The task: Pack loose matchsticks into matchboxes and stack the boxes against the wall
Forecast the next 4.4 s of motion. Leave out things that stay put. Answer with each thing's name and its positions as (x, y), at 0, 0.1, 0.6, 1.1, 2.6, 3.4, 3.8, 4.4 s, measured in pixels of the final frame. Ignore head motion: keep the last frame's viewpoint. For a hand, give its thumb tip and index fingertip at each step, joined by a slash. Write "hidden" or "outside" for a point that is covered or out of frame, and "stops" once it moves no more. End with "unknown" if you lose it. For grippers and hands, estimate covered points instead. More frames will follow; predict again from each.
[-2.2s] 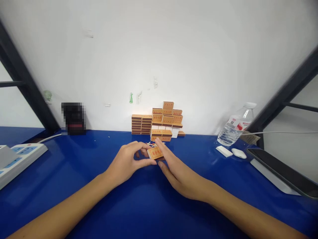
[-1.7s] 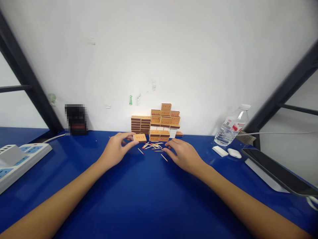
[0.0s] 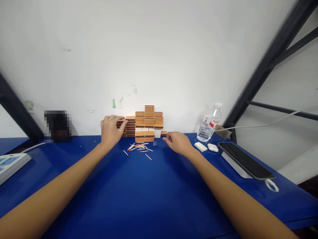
white matchbox tray: (200, 147) (197, 146) (181, 139) (138, 172) (137, 167) stops
red-tipped matchstick: (144, 151) (144, 151) (144, 151) (144, 151) (144, 151) (143, 155) (139, 165) hidden
left hand: (126, 122)/(126, 121) (127, 131)/(127, 133) (129, 159)/(130, 157) (137, 180)/(137, 170) (136, 172)/(135, 166) (137, 172)/(136, 165) (137, 170)/(133, 165) (136, 170)/(133, 165)
right hand: (166, 138)/(169, 140) (178, 135)/(181, 136) (178, 143)/(181, 142) (144, 156)/(147, 156) (151, 150)/(151, 150) (146, 153)/(147, 154) (141, 158)/(142, 160) (144, 150)/(145, 151)

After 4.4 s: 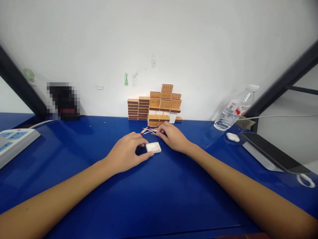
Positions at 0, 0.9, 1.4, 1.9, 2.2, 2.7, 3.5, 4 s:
red-tipped matchstick: hidden hidden hidden (156, 136) (156, 136) (152, 148) hidden hidden
right hand: (157, 133)/(159, 134) (156, 132)/(157, 130) (156, 133)/(155, 132) (160, 135)/(162, 137) (162, 135)/(163, 137) (156, 145)/(156, 148) (155, 139)/(156, 143) (155, 138)/(160, 138)

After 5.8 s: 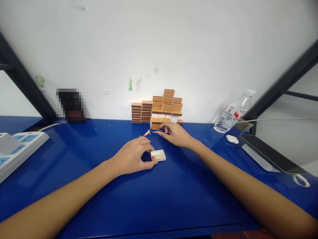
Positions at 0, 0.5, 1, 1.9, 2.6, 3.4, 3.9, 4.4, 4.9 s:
small bunch of matchsticks: (158, 131) (160, 134) (156, 152) hidden hidden hidden hidden hidden hidden
small bunch of matchsticks: (148, 133) (148, 133) (148, 133) (148, 133) (147, 136) (163, 142) (159, 155) hidden hidden
left hand: (157, 162)/(155, 156) (154, 157)/(151, 152) (156, 158)/(154, 153) (158, 163)/(156, 155) (160, 167)/(157, 160) (157, 162)/(156, 155) stops
right hand: (160, 134)/(160, 131) (166, 135)/(167, 137) (161, 151)/(162, 152) (160, 142)/(162, 145) (151, 135)/(150, 135) (166, 147)/(168, 147) (162, 154)/(163, 154) (166, 150)/(173, 152) (162, 148)/(163, 150)

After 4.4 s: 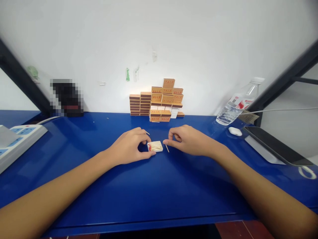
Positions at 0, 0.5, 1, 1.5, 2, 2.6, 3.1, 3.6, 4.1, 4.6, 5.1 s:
white matchbox tray: (155, 147) (156, 147) (157, 150) (155, 147) (155, 147) (150, 138) (151, 139) (150, 137) (152, 139) (151, 138) (150, 136)
red-tipped matchstick: (147, 133) (147, 133) (148, 133) (156, 145) hidden hidden hidden hidden hidden hidden hidden
red-tipped matchstick: hidden hidden hidden hidden hidden hidden hidden hidden (156, 126) (152, 136) hidden
left hand: (155, 153)/(151, 147) (156, 155)/(148, 147) (157, 157)/(150, 149) (156, 153)/(149, 147) (156, 154)/(149, 146) (150, 143)/(145, 138) (151, 145)/(146, 138) (150, 142)/(146, 136) (151, 144)/(147, 138) (150, 143)/(146, 137) (150, 140)/(145, 135)
right hand: (164, 143)/(171, 144) (160, 141)/(161, 142) (149, 132)/(151, 135) (161, 144)/(161, 146) (160, 143)/(160, 145) (171, 130)/(171, 133) (181, 113)/(184, 118) (186, 117)/(190, 120) (158, 126)/(158, 125) (156, 135)/(157, 137) (191, 111)/(192, 118)

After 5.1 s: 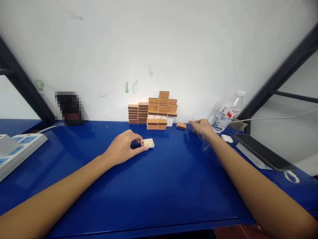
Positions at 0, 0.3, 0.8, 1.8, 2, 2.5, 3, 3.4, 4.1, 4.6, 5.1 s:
white matchbox tray: (148, 143) (147, 143) (146, 136) (136, 125) (133, 124) (149, 141) (147, 139) (146, 141) (146, 138) (143, 135) (146, 136)
orange matchbox sleeve: (181, 125) (182, 124) (160, 136) hidden hidden (160, 140) (160, 140) (159, 139) (158, 135) (156, 132) (157, 134)
red-tipped matchstick: hidden hidden hidden (139, 140) (136, 140) (155, 134) hidden hidden hidden hidden hidden
left hand: (147, 148)/(143, 143) (146, 147)/(143, 142) (146, 143)/(142, 137) (137, 130)/(132, 126) (134, 128)/(129, 125) (148, 147)/(144, 142) (147, 144)/(143, 139) (146, 144)/(142, 141) (145, 144)/(142, 137) (141, 139)/(140, 133) (143, 140)/(142, 134)
right hand: (186, 120)/(188, 126) (183, 121)/(188, 126) (161, 132)/(167, 139) (145, 135)/(149, 137) (135, 139)/(141, 141) (154, 129)/(154, 129) (157, 132)/(157, 134) (159, 135)/(166, 141) (159, 131)/(161, 137) (161, 128)/(162, 137) (162, 129)/(164, 138)

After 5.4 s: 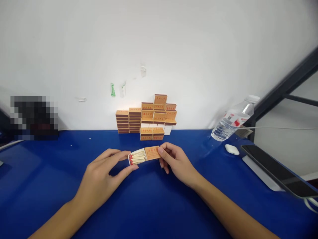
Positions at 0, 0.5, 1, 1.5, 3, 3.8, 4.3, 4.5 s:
right hand: (159, 148)/(160, 156) (157, 149)/(159, 157) (155, 152)/(157, 157) (156, 150)/(156, 154) (161, 145)/(150, 145) (158, 144)/(149, 148) (156, 146)/(147, 145) (155, 146)/(147, 146)

